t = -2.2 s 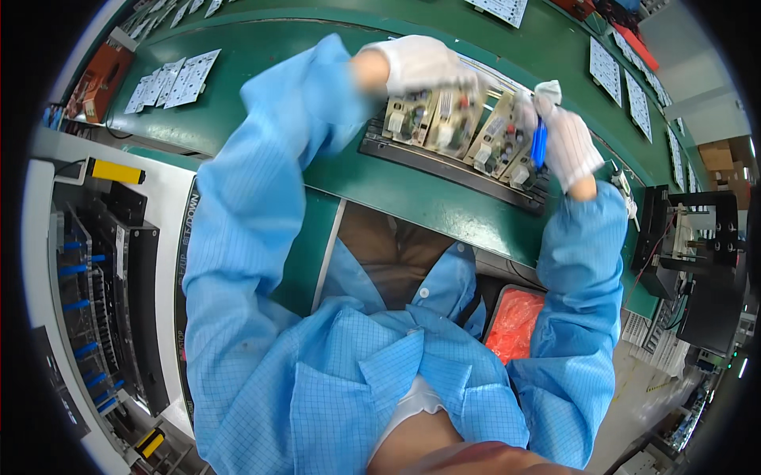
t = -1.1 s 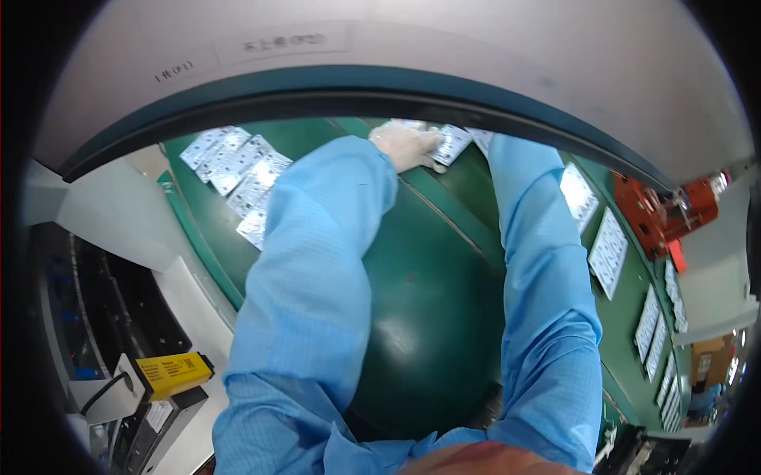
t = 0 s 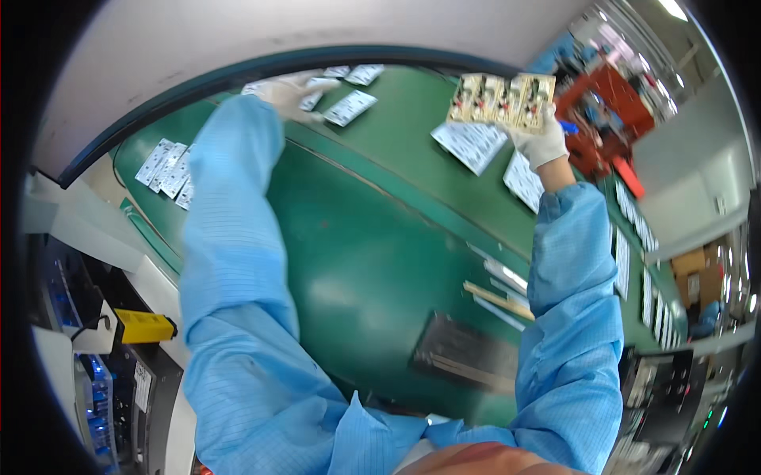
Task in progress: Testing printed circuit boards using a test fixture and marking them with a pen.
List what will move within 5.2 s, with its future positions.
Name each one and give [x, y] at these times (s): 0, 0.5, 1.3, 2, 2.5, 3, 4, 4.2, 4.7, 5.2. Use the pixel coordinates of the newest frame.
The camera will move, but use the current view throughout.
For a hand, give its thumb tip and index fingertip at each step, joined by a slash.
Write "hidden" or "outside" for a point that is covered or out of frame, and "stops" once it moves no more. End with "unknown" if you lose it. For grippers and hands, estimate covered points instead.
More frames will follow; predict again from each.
blue pen: [567, 126] [658, 418] [607, 449] [357, 317] [417, 284] [420, 285] [88, 355] [105, 380] [112, 381] [236, 427]
four-board circuit panel: [502, 101] [634, 296] [611, 345] [371, 361] [344, 294] [343, 292] [93, 420] [94, 415] [95, 396] [96, 409]
four-board circuit panel: hidden hidden hidden [117, 455] [91, 386] [87, 409] outside stops
thin board edge strips: [470, 372] [494, 362] [511, 292] hidden hidden hidden hidden hidden hidden hidden
left hand: [318, 122]/[334, 82] [510, 386]/[518, 345] [510, 311]/[525, 284] [251, 429]/[262, 420] [101, 402]/[85, 379] unknown
right hand: [546, 101]/[525, 96] [652, 398]/[658, 366] [624, 421]/[625, 394] [350, 307]/[368, 285] [398, 286]/[392, 258] [397, 282]/[398, 258] [83, 379]/[78, 343] [95, 394]/[89, 365] [102, 383]/[100, 379] [183, 412]/[181, 379]

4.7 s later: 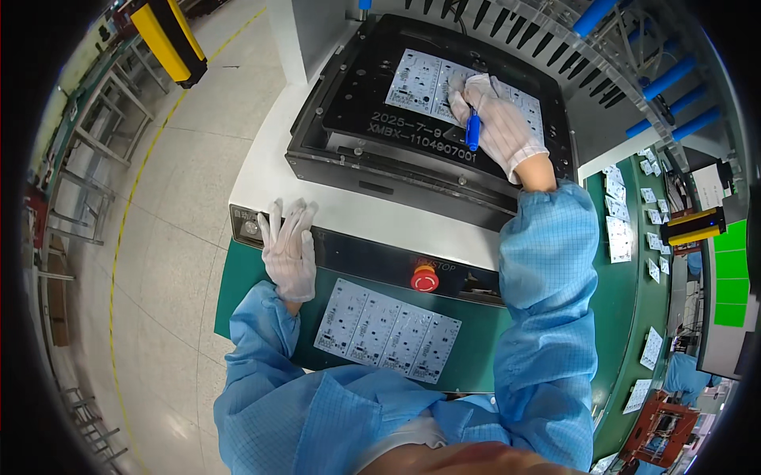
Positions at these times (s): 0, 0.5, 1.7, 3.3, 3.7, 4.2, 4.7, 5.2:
blue pen: [473, 128] [569, 326] [538, 394] outside outside outside outside outside
four-board circuit panel: [461, 97] [482, 109] hidden hidden hidden hidden hidden hidden
four-board circuit panel: [388, 331] [388, 331] [534, 341] [589, 458] [587, 459] [552, 450] [557, 452] [599, 455]
left hand: [307, 231]/[311, 202] [285, 246]/[283, 221] [393, 325]/[405, 302] [620, 420]/[620, 421] [621, 418]/[619, 423] [594, 416]/[593, 406] [593, 422]/[589, 413] [583, 430]/[595, 418]
right hand: [464, 109]/[464, 105] [579, 280]/[585, 268] [541, 375]/[538, 355] outside outside outside outside outside

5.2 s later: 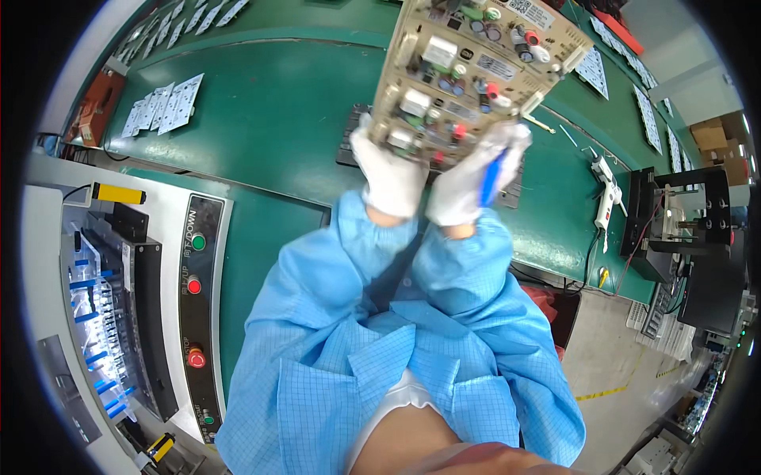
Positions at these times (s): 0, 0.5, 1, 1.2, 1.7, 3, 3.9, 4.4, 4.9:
blue pen: [492, 176] [470, 173] [486, 159] [505, 104] outside outside [498, 173] [395, 178] [555, 238]
four-board circuit panel: [470, 71] [413, 138] [425, 138] hidden hidden hidden hidden hidden hidden
four-board circuit panel: hidden hidden hidden outside outside outside [440, 86] [296, 98] [296, 98]
pair of small circuit boards: hidden hidden hidden [372, 90] [275, 5] [270, 6] [256, 7] stops
pair of small circuit boards: hidden hidden hidden [472, 132] [411, 22] outside outside hidden hidden
thin board edge strips: hidden hidden hidden [423, 168] [423, 168] [423, 168] [423, 168] [412, 161] [513, 193]
left hand: [394, 120]/[386, 91] [393, 129]/[392, 112] [427, 118]/[401, 105] [383, 54]/[390, 41] [288, 4]/outside [302, 17]/[289, 1] [294, 34]/[316, 4] [216, 183]/[227, 146] [274, 222]/[286, 201]
right hand: [514, 119]/[507, 104] [462, 147]/[462, 132] [471, 124]/[488, 117] [491, 91]/[495, 86] outside outside [469, 147]/[477, 116] [371, 180]/[381, 142] [561, 218]/[557, 209]

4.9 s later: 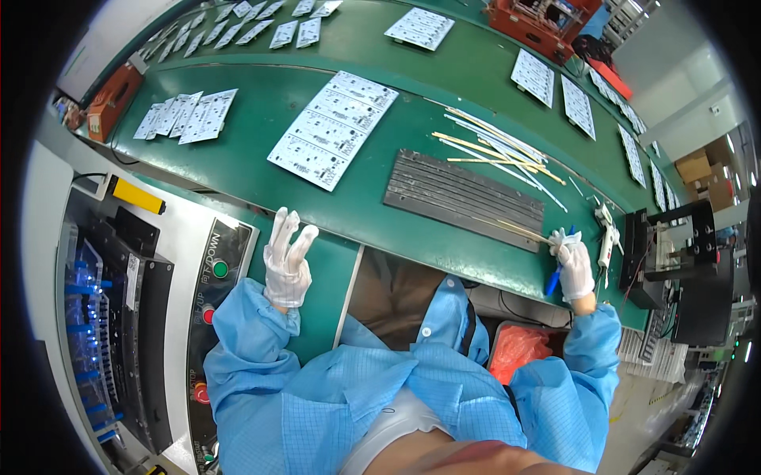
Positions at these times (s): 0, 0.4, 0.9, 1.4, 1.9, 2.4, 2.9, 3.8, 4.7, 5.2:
blue pen: [558, 268] [522, 191] [285, 244] [269, 261] [284, 249] [395, 138] [388, 140] [112, 298] [106, 337] [286, 260]
four-board circuit panel: hidden hidden hidden hidden [96, 338] [96, 338] [90, 319] [266, 400] stops
four-board circuit panel: [333, 128] [333, 128] [333, 128] [333, 128] [333, 128] [333, 128] [311, 120] [95, 334] [100, 338] hidden
thin board edge strips: [518, 230] [481, 156] hidden hidden hidden hidden hidden hidden hidden hidden
left hand: [294, 251]/[313, 229] [294, 256]/[311, 246] [223, 427]/[191, 434] [224, 429]/[197, 444] [226, 424]/[198, 440] [115, 365]/[117, 390] [79, 354]/[74, 346] [286, 429]/[276, 427] [198, 447]/[186, 440] [219, 461]/[210, 451]
right hand: [563, 250]/[559, 242] [527, 168]/[521, 147] [260, 252]/[247, 234] [256, 262]/[229, 260] [262, 237]/[235, 231] [365, 118]/[354, 108] [362, 132]/[347, 106] [105, 318]/[96, 296] [97, 351]/[98, 329] [247, 234]/[253, 239]

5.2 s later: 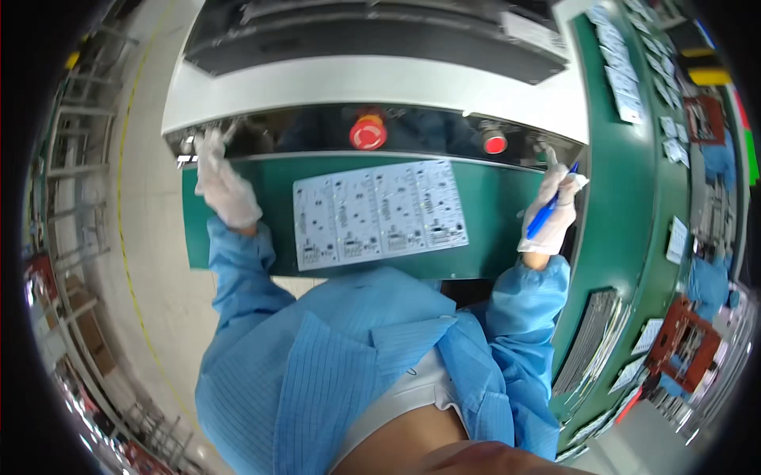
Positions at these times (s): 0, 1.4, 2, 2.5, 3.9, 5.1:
blue pen: [547, 210] [574, 374] [535, 395] [548, 421] [564, 416] [582, 382]
four-board circuit panel: [379, 215] [593, 279] [589, 354] [583, 350] [574, 338] [593, 338]
left hand: [214, 156]/[219, 134] [579, 272]/[593, 232] [622, 318]/[618, 328] [624, 317]/[616, 322] [627, 301]/[623, 294] [626, 362]/[643, 359]
right hand: [573, 173]/[553, 166] [602, 367]/[612, 330] [553, 381]/[553, 386] [565, 411]/[566, 408] [584, 390]/[594, 394] [597, 371]/[598, 376]

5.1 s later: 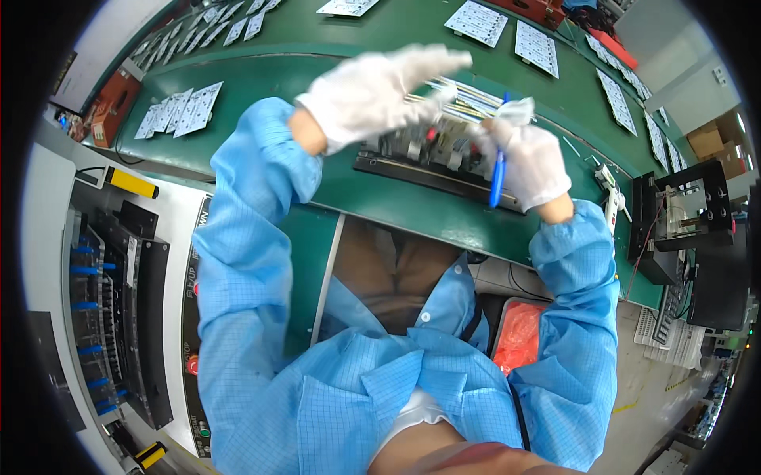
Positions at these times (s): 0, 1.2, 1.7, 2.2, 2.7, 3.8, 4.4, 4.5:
blue pen: [499, 164] [492, 41] [302, 4] [398, 9] [405, 40] [640, 336] [410, 122] [383, 133]
four-board circuit panel: [348, 6] [348, 6] [348, 6] [370, 6] [371, 14] [689, 232] [327, 106] [308, 118]
pair of small circuit boards: hidden [442, 60] outside outside stops
thin board edge strips: hidden [463, 203] [463, 203] [463, 203] [463, 203] [476, 120] hidden hidden
left hand: [440, 101]/[452, 60] [306, 33]/[295, 32] [311, 40]/[311, 23] [307, 39]/[311, 22] [277, 32]/[279, 8] [524, 149]/[519, 142] [247, 211]/[253, 174] [243, 250]/[237, 214]
right hand: [484, 137]/[496, 133] [451, 23]/[465, 30] outside [383, 12]/[402, 6] [392, 41]/[402, 20] [670, 292]/[671, 271] [387, 136]/[378, 89] [365, 140]/[356, 100]

